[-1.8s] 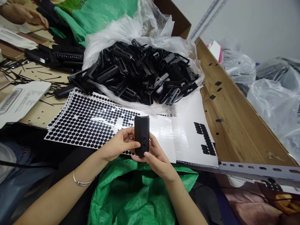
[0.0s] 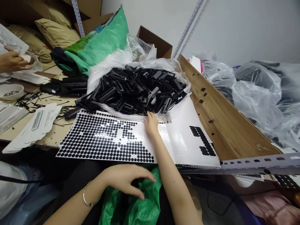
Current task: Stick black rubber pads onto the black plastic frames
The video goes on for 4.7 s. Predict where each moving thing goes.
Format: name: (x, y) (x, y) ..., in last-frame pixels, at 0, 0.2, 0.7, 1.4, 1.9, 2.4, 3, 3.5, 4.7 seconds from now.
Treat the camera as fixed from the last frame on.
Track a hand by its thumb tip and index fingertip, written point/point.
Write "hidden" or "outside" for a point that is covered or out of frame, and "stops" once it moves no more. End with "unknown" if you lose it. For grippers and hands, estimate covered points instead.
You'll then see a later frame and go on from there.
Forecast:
black plastic frame: hidden hidden hidden (139, 139) (139, 141) (135, 152) (134, 148) (133, 146) (132, 145)
left hand: (144, 200)/(157, 182) (140, 151)/(147, 139) (137, 167)/(147, 149) (143, 144)/(141, 134) (145, 143)/(141, 138) (132, 145)/(136, 152) (124, 130)/(135, 146) (123, 130)/(134, 144) (125, 129)/(134, 145)
right hand: (145, 117)/(145, 111) (151, 115)/(150, 109) (144, 120)/(146, 113) (148, 137)/(146, 137) (144, 151)/(143, 150) (146, 149)/(145, 152) (146, 148)/(143, 150) (145, 149)/(141, 152) (167, 149)/(162, 150)

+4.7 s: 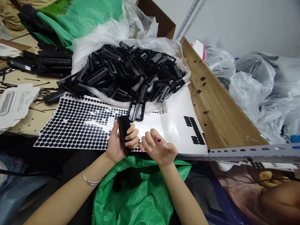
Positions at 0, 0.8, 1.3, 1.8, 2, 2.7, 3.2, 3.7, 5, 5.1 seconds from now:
black plastic frame: (125, 134) (141, 133) (142, 133) (142, 136) (141, 134) (141, 134) (137, 135) (140, 134) (141, 131) (141, 131)
round black rubber pad: (159, 141) (144, 135) (145, 135) hidden hidden hidden hidden hidden hidden hidden
oblong black rubber pad: hidden hidden hidden hidden hidden (195, 139) (203, 133) (190, 128) (147, 141) (146, 140)
left hand: (117, 116)/(128, 134) (145, 132)/(143, 131) (146, 133)/(143, 132) (146, 136)/(143, 135) (143, 132)/(141, 133) (141, 129)/(141, 130) (137, 126)/(141, 129) (142, 130)/(143, 128) (142, 129)/(140, 128) (141, 129)/(139, 128)
right hand: (163, 139)/(158, 139) (148, 134)/(147, 136) (147, 134)/(147, 137) (145, 134)/(144, 128) (181, 126)/(179, 122) (197, 137)/(200, 139) (206, 131)/(207, 135) (191, 130)/(189, 130) (151, 139)/(151, 144) (151, 140)/(151, 144)

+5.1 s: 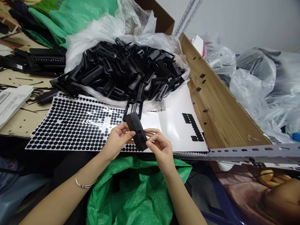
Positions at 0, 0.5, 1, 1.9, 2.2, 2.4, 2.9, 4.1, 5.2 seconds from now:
black plastic frame: (137, 131) (137, 131) (137, 132) (141, 139) (140, 139) (140, 139) (133, 186) hidden hidden
black plastic frame: (137, 109) (137, 109) (137, 109) (137, 109) (137, 109) (137, 109) (142, 113) (125, 127) (134, 134)
left hand: (137, 130)/(136, 128) (137, 130)/(135, 128) (138, 131)/(136, 128) (143, 139)/(139, 135) (141, 137)/(139, 134) (141, 137)/(140, 135) (127, 180)/(128, 183) (126, 128)/(124, 126) (137, 137)/(133, 132)
right hand: (147, 140)/(148, 145) (147, 140)/(148, 145) (146, 141)/(147, 146) (143, 140)/(137, 132) (143, 157)/(139, 129) (150, 150)/(142, 129) (138, 122)/(134, 114) (136, 135)/(135, 137) (140, 134)/(139, 136)

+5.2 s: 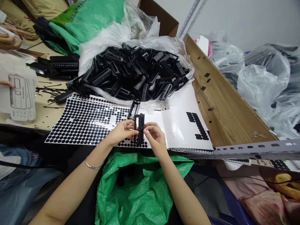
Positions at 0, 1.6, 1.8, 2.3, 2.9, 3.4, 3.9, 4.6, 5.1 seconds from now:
oblong black rubber pad: hidden (197, 136) (197, 136) (196, 137) (199, 138) (160, 128) hidden hidden hidden
right hand: (144, 130)/(144, 132) (199, 135)/(199, 134) (200, 137)/(199, 137) (197, 139)/(198, 136) (198, 136)/(201, 139) (164, 130)/(163, 133) (147, 129)/(144, 134) (144, 130)/(143, 133) (144, 130)/(143, 133)

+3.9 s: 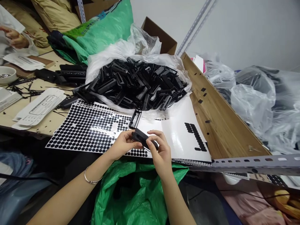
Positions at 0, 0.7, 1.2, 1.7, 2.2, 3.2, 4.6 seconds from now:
black plastic frame: (135, 119) (135, 119) (135, 119) (135, 119) (135, 119) (135, 119) (136, 130)
left hand: (144, 144)/(141, 138) (144, 145)/(141, 140) (144, 145)/(141, 140) (145, 147)/(140, 141) (146, 147)/(139, 143) (141, 139)/(136, 145) (138, 132)/(138, 126)
right hand: (149, 139)/(146, 143) (146, 139)/(145, 143) (145, 139)/(144, 142) (145, 139)/(144, 142) (145, 139)/(144, 142) (135, 143)/(137, 141) (137, 152)/(133, 152)

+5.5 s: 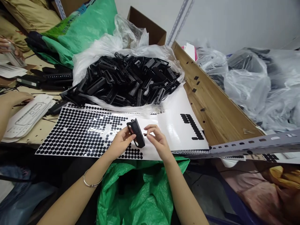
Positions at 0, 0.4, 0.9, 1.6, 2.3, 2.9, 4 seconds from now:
black plastic frame: (136, 133) (137, 133) (135, 132) (140, 138) (134, 135) (140, 143) (147, 146)
left hand: (137, 134)/(138, 128) (138, 135)/(139, 131) (136, 134)/(137, 130) (140, 140)/(140, 136) (138, 131)/(134, 128) (142, 138)/(140, 131) (151, 152)/(150, 141)
right hand: (148, 133)/(148, 136) (142, 135)/(142, 137) (140, 135)/(140, 137) (139, 142)/(141, 128) (197, 143)/(192, 137) (194, 141)/(190, 138) (151, 139)/(151, 143)

